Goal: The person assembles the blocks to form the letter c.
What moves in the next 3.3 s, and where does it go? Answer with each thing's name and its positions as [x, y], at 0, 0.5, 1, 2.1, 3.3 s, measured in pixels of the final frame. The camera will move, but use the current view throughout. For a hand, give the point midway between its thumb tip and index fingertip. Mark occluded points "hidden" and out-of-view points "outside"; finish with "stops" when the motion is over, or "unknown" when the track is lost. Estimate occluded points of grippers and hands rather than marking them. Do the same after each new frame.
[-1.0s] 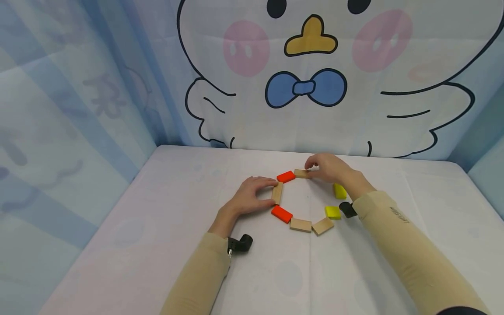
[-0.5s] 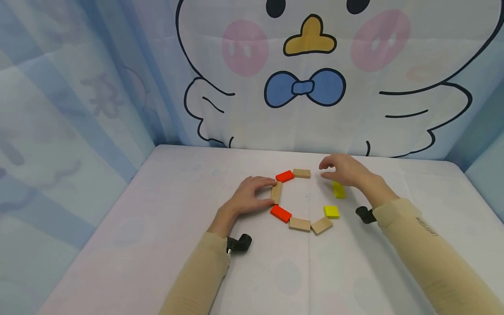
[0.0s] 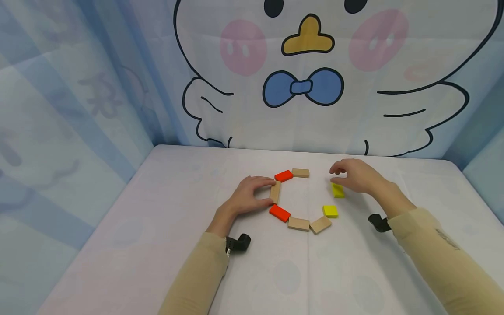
long yellow block: [337, 190] [337, 189] [335, 189] [320, 179] [317, 178]
right hand: [331, 178] [335, 187] [333, 190] [321, 180] [318, 179]

